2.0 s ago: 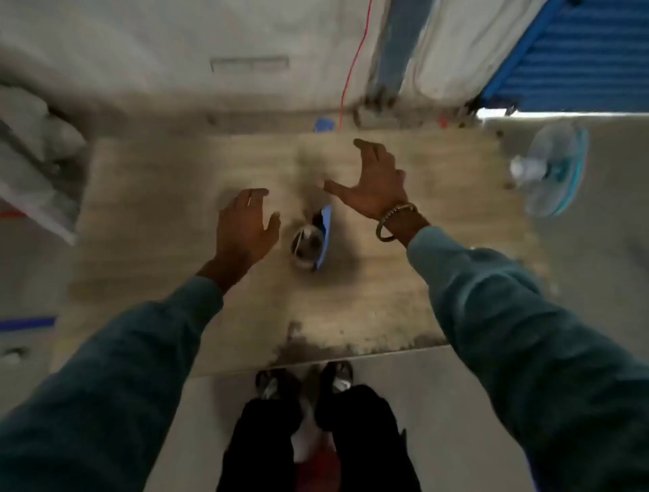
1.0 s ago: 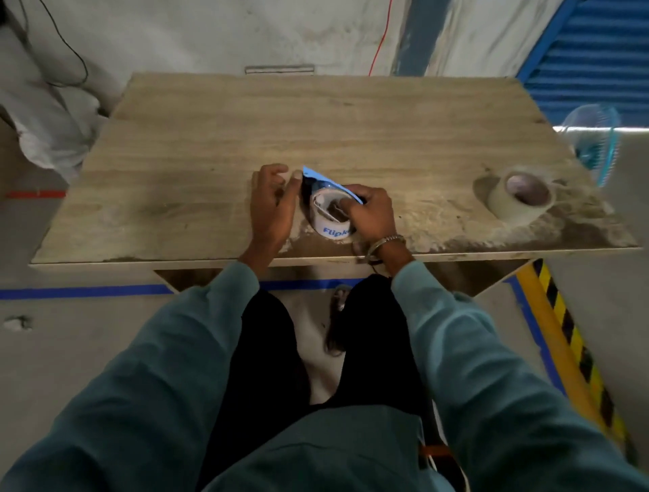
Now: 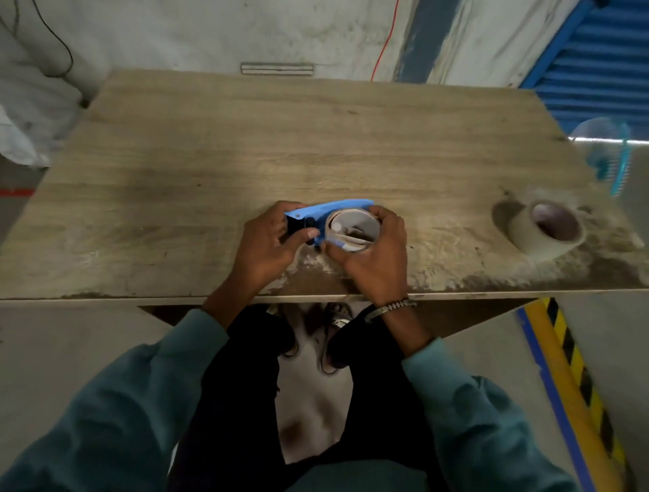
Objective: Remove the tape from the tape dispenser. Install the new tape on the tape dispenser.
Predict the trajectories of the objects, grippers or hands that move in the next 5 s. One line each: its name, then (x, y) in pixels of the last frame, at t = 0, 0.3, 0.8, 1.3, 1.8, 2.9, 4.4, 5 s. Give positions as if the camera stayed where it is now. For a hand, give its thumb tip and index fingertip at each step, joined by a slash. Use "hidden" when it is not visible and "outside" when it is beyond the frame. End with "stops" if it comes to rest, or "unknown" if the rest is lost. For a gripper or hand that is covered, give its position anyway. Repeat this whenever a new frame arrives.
blue tape dispenser: (327, 214) (331, 218) (326, 220) (343, 223) (347, 222) (324, 218) (358, 220) (351, 223)
used tape roll with blue lettering: (352, 230) (342, 247) (362, 216) (430, 207) (446, 208) stops
full roll of clear tape: (547, 228) (547, 228) (547, 228) (547, 228) (528, 216) (362, 226) (362, 254) (362, 256)
left hand: (310, 233)/(304, 212) (308, 236)/(302, 214) (314, 231)/(310, 203) (323, 239)/(316, 202) (328, 241)/(321, 203) (325, 238)/(318, 202) (345, 225)/(344, 224) (334, 220)/(324, 224)
right hand: (323, 243)/(365, 212) (312, 262)/(356, 242) (338, 230)/(361, 187) (404, 214)/(447, 191) (508, 196)/(528, 197) (331, 255)/(366, 203) (348, 284)/(370, 224) (340, 287)/(367, 220)

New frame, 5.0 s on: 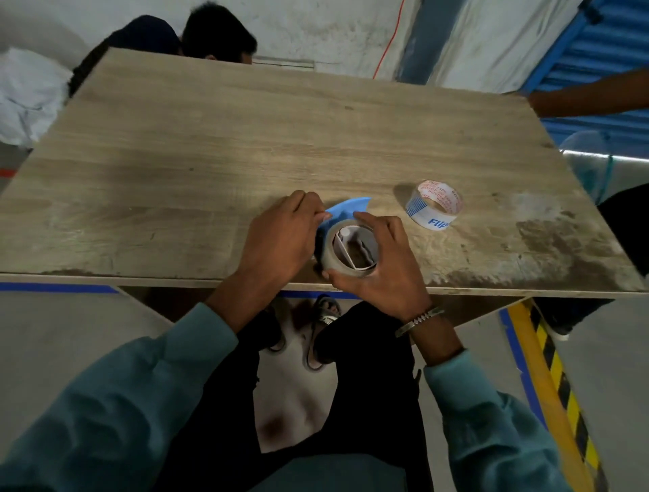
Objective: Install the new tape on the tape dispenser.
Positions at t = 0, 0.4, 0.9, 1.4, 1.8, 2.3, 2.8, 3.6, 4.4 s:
blue tape dispenser: (340, 213) (344, 212) (341, 213) (334, 207) (333, 209) (333, 207) (339, 209) (334, 215) (356, 204)
full roll of clear tape: (351, 249) (344, 251) (341, 252) (327, 245) (321, 243) (321, 244) (325, 249) (328, 248) (353, 240)
left hand: (324, 210)/(314, 214) (323, 201)/(317, 202) (310, 211)/(306, 216) (304, 200)/(302, 205) (303, 201)/(302, 209) (306, 200)/(301, 208) (309, 201)/(311, 203) (297, 199)/(312, 203) (344, 209)/(361, 210)
right hand: (327, 276)/(356, 212) (345, 232)/(355, 187) (344, 242)/(345, 194) (342, 228)/(353, 207) (288, 264)/(328, 214) (294, 264)/(321, 211) (301, 256)/(314, 222) (298, 267)/(336, 219) (321, 250)/(364, 210)

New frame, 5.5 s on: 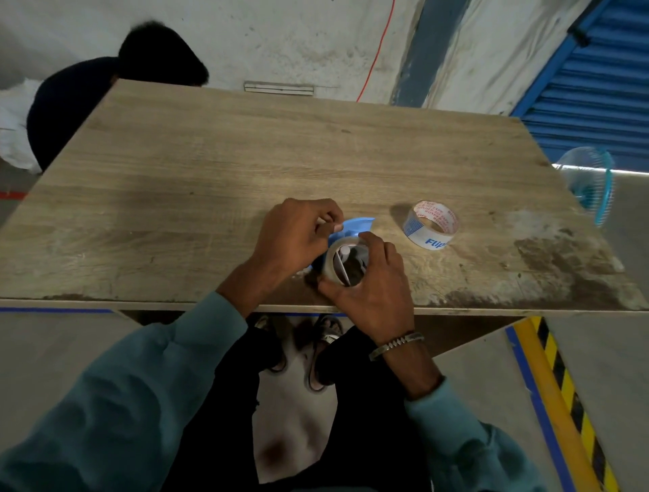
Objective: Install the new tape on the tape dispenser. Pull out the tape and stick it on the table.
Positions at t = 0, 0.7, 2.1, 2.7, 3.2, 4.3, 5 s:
blue tape dispenser: (348, 228) (347, 238) (331, 244) (336, 242) (330, 244) (330, 230) (357, 236)
full roll of clear tape: (347, 262) (342, 276) (349, 280) (350, 278) (357, 279) (341, 272) (338, 269)
left hand: (339, 224)/(342, 224) (331, 233)/(331, 233) (353, 311)/(344, 291) (354, 310)/(345, 290) (345, 295)/(319, 242) (327, 238)/(333, 215) (344, 219)/(333, 221)
right hand: (318, 280)/(358, 236) (306, 287)/(349, 237) (382, 245)/(388, 227) (427, 256)/(438, 240) (380, 219)/(390, 208) (336, 214)/(351, 199) (345, 270)/(365, 232)

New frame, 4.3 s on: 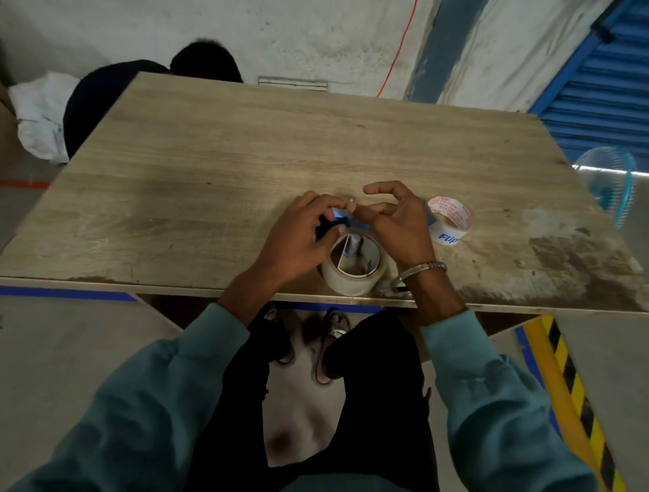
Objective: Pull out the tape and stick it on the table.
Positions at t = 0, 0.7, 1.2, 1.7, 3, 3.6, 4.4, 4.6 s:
blue tape dispenser: (345, 221) (370, 228) (366, 228) (361, 226) (366, 230) (369, 228) (341, 312) (342, 400)
full roll of clear tape: (354, 263) (350, 261) (359, 263) (359, 263) (374, 267) (371, 268) (318, 358) (328, 357)
strip of clear tape: hidden hidden hidden hidden (291, 212) (307, 212) (313, 261) (313, 278)
left hand: (341, 230)/(348, 207) (359, 211)/(347, 213) (342, 209)/(332, 209) (325, 216)/(320, 222) (270, 195)/(262, 211) (270, 187)/(286, 200) (310, 228)/(301, 235) (310, 239)/(304, 235)
right hand: (351, 206)/(366, 192) (358, 262)/(378, 225) (376, 257)/(383, 225) (371, 253)/(387, 218) (379, 254)/(393, 231) (373, 249)/(401, 248) (321, 354)/(309, 346) (329, 370)/(300, 370)

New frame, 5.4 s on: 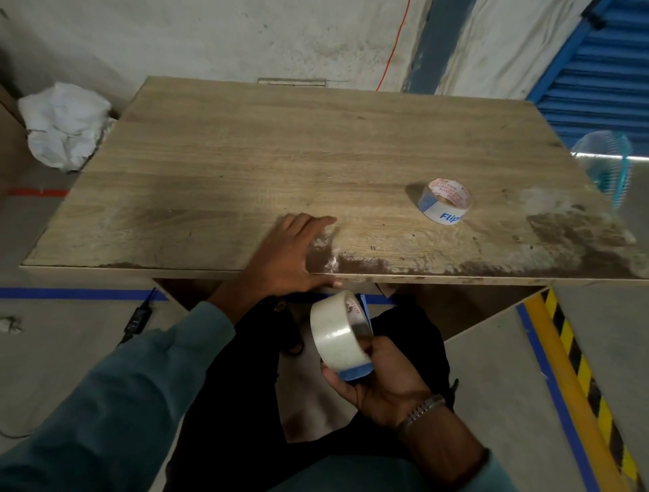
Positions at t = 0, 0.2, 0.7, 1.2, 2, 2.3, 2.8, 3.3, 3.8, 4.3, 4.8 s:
blue tape dispenser: (363, 333) (363, 330) (375, 272) (365, 288) (361, 293) (348, 293) (349, 302) (344, 302) (343, 300) (341, 304) (340, 307)
full roll of clear tape: (341, 332) (338, 336) (367, 319) (355, 333) (345, 348) (342, 354) hidden hidden hidden hidden hidden
strip of clear tape: (327, 256) (328, 259) (313, 215) (321, 232) (332, 256) (330, 237) (332, 232) (338, 235) (332, 240) stops
left hand: (342, 282)/(332, 218) (341, 280)/(332, 244) (330, 234)/(339, 231) (362, 270)/(360, 245) (321, 241)/(329, 232) (330, 220)/(336, 212) (315, 201)/(333, 194) (324, 203)/(340, 200) (343, 255)/(341, 204) stops
right hand: (347, 338)/(333, 340) (345, 345)/(332, 346) (365, 296)/(381, 295) (342, 308)/(381, 301) (333, 322)/(385, 296) (330, 314)/(364, 286) (328, 325)/(363, 284) (320, 317)/(351, 272) (321, 315)/(351, 269) (323, 320)/(352, 274) (321, 321)/(346, 280)

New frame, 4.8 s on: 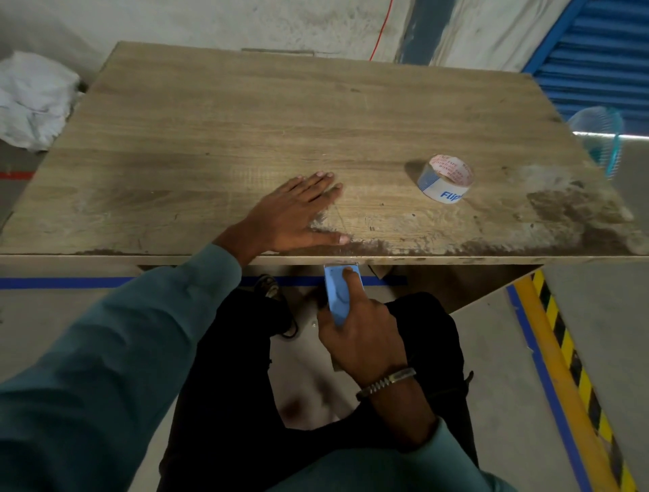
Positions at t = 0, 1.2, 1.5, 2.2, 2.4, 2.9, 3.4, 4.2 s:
blue tape dispenser: (340, 292) (379, 285) (389, 277) (333, 252) (344, 240) (369, 219) (454, 168) (334, 155)
full roll of clear tape: hidden hidden (375, 333) (331, 308) (341, 294) (363, 275) hidden hidden
strip of clear tape: (330, 222) (325, 221) (319, 219) (138, 222) (155, 229) (146, 219) (136, 207) (136, 207)
left hand: (343, 238)/(340, 181) (317, 193)/(313, 191) (294, 191)/(293, 193) (125, 203)/(131, 197) (138, 202)/(137, 198) (202, 204)/(179, 190) (351, 212)/(343, 192) (308, 201)/(304, 192)
right hand: (321, 307)/(346, 263) (361, 308)/(394, 253) (366, 300)/(400, 243) (319, 280)/(341, 220) (328, 265)/(355, 204) (352, 242)/(380, 185) (442, 179)/(471, 146) (343, 175)/(344, 133)

